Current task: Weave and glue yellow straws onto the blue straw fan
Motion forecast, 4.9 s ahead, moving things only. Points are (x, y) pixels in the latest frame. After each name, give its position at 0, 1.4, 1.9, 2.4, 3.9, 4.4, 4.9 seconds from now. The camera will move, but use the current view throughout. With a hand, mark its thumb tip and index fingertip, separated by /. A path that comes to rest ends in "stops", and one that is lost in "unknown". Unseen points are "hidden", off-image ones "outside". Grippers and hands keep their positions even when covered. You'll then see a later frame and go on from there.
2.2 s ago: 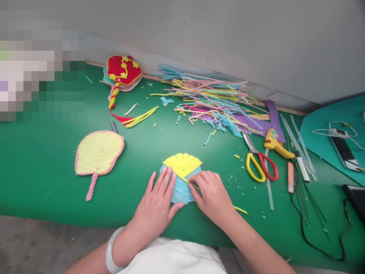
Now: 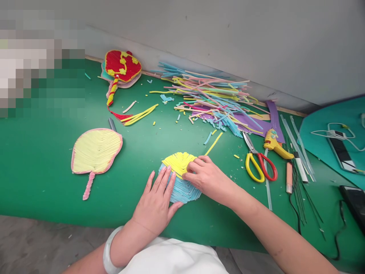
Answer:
long yellow pipe-cleaner straw: (194, 167) (197, 166) (198, 166) (198, 166) (199, 167) (201, 169) (202, 171)
left hand: (181, 200)/(176, 175) (181, 200)/(178, 174) (181, 200)/(180, 176) (189, 203)/(187, 177) (188, 204)/(189, 179) (187, 203)/(192, 181) (186, 202)/(190, 183)
right hand: (188, 176)/(186, 180) (204, 161)/(203, 161) (205, 162)/(204, 162) (205, 162)/(204, 162) (209, 162)/(205, 164) (213, 165)/(209, 168) (213, 167)/(210, 169)

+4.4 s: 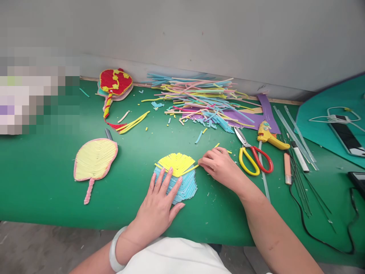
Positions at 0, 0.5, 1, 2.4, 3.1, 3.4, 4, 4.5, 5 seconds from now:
left hand: (181, 201)/(183, 179) (180, 201)/(182, 182) (180, 201)/(183, 182) (181, 201)/(182, 178) (185, 206)/(181, 179) (184, 205)/(182, 179) (184, 204)/(181, 178) (176, 196)/(172, 174) (171, 192)/(168, 175)
right hand: (203, 162)/(201, 166) (204, 164)/(202, 167) (206, 168)/(201, 171) (200, 161)/(199, 162) (198, 165)/(196, 163) (198, 165)/(194, 163) (185, 176)/(182, 174) (180, 180)/(178, 177) (179, 178)/(178, 178)

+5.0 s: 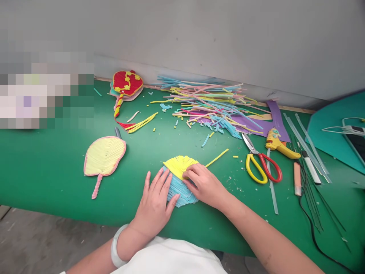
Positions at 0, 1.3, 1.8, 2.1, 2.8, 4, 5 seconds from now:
left hand: (176, 193)/(173, 176) (189, 205)/(186, 181) (188, 204)/(187, 180) (188, 204)/(186, 180) (188, 204)/(187, 180) (204, 197)/(198, 183) (195, 172)/(189, 180)
right hand: (185, 179)/(184, 180) (196, 174)/(192, 173) (207, 166)/(205, 167) (206, 164)/(204, 165) (209, 165)/(204, 165) (202, 165)/(198, 160) (195, 168)/(194, 161)

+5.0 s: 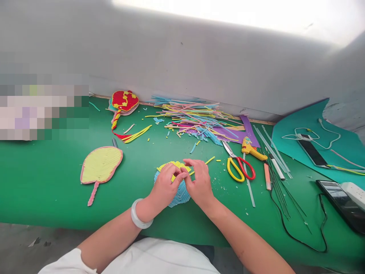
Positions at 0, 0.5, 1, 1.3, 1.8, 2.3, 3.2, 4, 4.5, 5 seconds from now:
yellow hot glue gun: (248, 147) (248, 147) (248, 147) (248, 147) (248, 147) (248, 147) (248, 147) (248, 146) (250, 147) (271, 148)
left hand: (184, 171)/(180, 179) (184, 173)/(182, 181) (178, 163)/(173, 177) (180, 162)/(169, 179) (140, 157)/(139, 170) (137, 152)/(128, 166) (166, 155)/(168, 152) (160, 163)/(162, 161) (157, 159)/(159, 159) (157, 160)/(160, 159)
right hand: (184, 168)/(183, 162) (187, 171)/(181, 166) (197, 162)/(194, 157) (202, 158)/(199, 154) (221, 150)/(219, 147) (267, 160)/(263, 157) (254, 156)/(254, 147) (252, 154)/(254, 143) (254, 154)/(260, 142) unknown

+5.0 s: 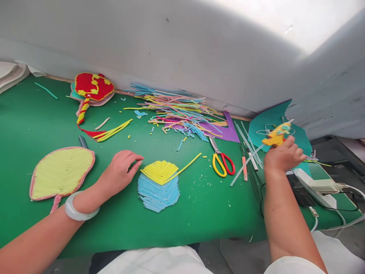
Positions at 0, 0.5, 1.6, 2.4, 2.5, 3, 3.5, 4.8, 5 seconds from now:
yellow hot glue gun: (249, 144) (287, 147) (192, 175) (191, 177) (190, 177) (190, 177) (234, 172) (198, 188) (194, 187)
left hand: (140, 162)/(143, 161) (142, 164)/(144, 163) (220, 220)/(219, 227) (215, 218)/(214, 236) (214, 217)/(214, 234) (214, 218)/(214, 236) (214, 228)/(206, 225) (141, 172)/(140, 173) (141, 172)/(138, 175)

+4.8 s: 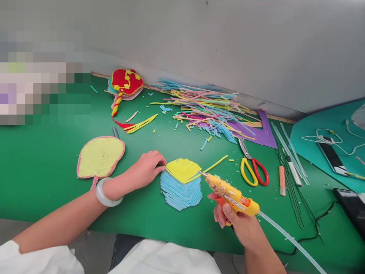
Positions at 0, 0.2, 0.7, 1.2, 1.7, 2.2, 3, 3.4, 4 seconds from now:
long yellow pipe-cleaner straw: (201, 174) (201, 174) (197, 177) (195, 180) stops
yellow hot glue gun: (231, 196) (228, 194) (219, 194) (191, 190) (184, 186) (185, 186) (187, 190) stops
left hand: (165, 166)/(163, 167) (164, 166)/(162, 169) (163, 175)/(162, 179) (180, 221)/(179, 193) (182, 229)/(176, 193) (181, 225)/(176, 194) (180, 221)/(176, 195) stops
right hand: (221, 202)/(211, 201) (218, 200)/(209, 202) (207, 201)/(202, 201) (182, 196)/(186, 204) (175, 191)/(180, 196) (177, 191)/(180, 196) (178, 194)/(185, 202) stops

